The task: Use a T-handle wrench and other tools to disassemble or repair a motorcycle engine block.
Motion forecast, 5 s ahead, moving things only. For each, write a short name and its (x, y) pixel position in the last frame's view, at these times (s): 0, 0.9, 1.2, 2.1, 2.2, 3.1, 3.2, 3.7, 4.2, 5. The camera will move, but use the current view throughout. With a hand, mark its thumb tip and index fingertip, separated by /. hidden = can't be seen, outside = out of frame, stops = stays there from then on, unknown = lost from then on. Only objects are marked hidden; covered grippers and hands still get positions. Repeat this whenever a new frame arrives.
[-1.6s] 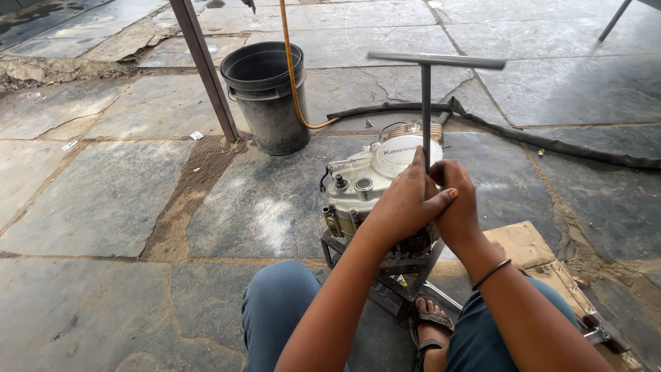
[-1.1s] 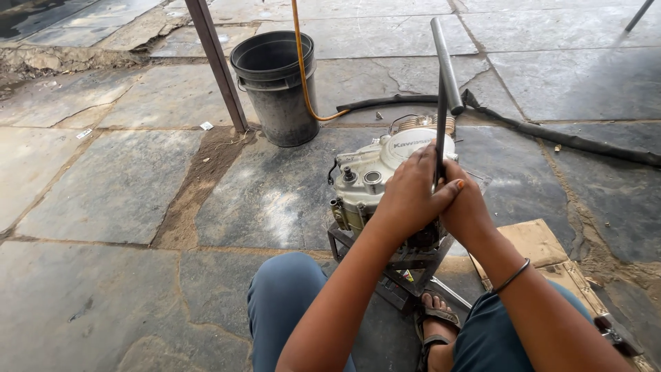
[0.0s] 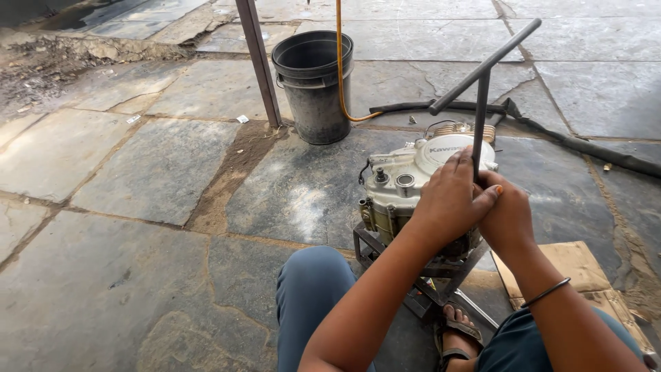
metal T-handle wrench: (479, 134) (483, 135) (487, 133) (489, 132) (490, 131) (481, 127) (481, 129) (483, 132) (480, 137) (520, 124)
left hand: (498, 191)/(466, 147) (503, 200)/(467, 150) (504, 200)/(469, 151) (509, 198)/(476, 156) (513, 203)/(476, 155) (504, 192)/(471, 164) (499, 194)/(471, 173) (489, 196)/(469, 182) (482, 199)/(476, 193) (500, 182)/(501, 176)

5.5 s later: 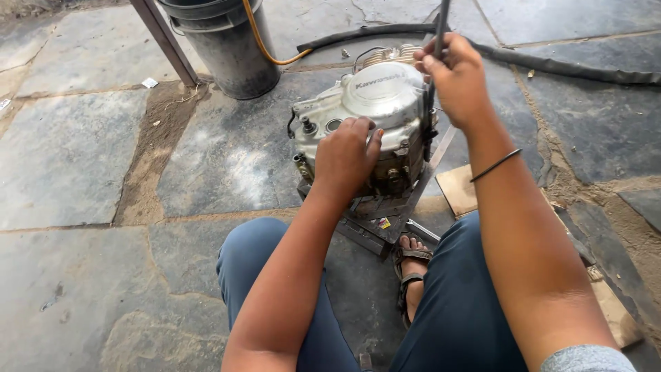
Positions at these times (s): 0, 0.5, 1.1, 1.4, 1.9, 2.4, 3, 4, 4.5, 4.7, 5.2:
metal T-handle wrench: (439, 46) (436, 55) (405, 40) (424, 21) (435, 40) (437, 25) (437, 20) (457, 14) (454, 17) (457, 18) (450, 19)
left hand: (380, 132)/(370, 130) (372, 134)/(358, 104) (407, 76)/(392, 59) (440, 55)/(409, 23) (467, 79)/(415, 46) (473, 53)/(416, 39) (464, 55)/(417, 35) (486, 49)/(432, 20) (491, 54)/(441, 15) (488, 51)/(438, 22) (487, 44)/(439, 16)
right hand: (426, 60)/(424, 52) (423, 66)/(423, 58) (410, 73)/(415, 59) (417, 65)/(424, 69) (395, 91)/(398, 93) (432, 73)/(434, 68) (430, 78)/(434, 75) (439, 79)/(440, 77) (435, 85)/(437, 74) (445, 77)/(452, 71) (429, 85)/(432, 81)

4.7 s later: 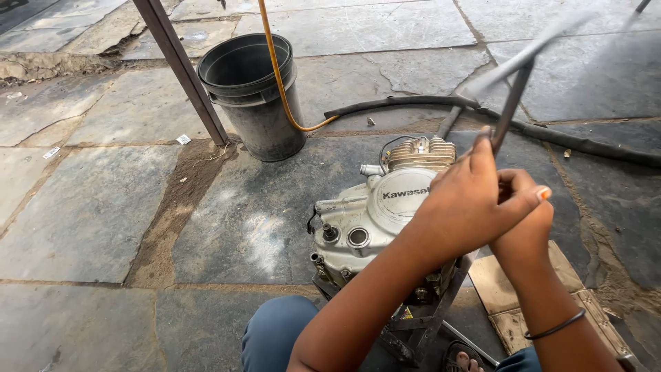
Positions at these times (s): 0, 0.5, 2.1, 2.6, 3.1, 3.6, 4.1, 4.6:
metal T-handle wrench: (500, 134) (492, 138) (512, 153) (480, 162) (487, 130) (487, 137) (485, 145) (519, 122)
left hand: (545, 194)/(477, 137) (545, 188)/(479, 133) (529, 198)/(491, 195) (493, 174)/(483, 163) (486, 151)/(477, 149) (481, 162)/(485, 162) (484, 167)/(483, 157) (480, 172)/(480, 156)
right hand: (482, 191)/(490, 183) (463, 203)/(466, 196) (490, 75)/(482, 44) (460, 72)/(495, 36) unknown

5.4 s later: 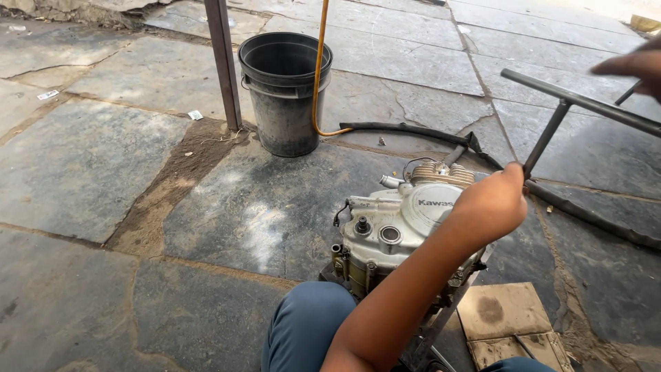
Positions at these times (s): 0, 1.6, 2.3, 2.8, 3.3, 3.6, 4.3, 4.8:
metal T-handle wrench: (531, 163) (526, 183) hidden hidden hidden (477, 179) (492, 184) (494, 185)
left hand: (514, 196)/(512, 185) (519, 227)/(506, 237) unknown

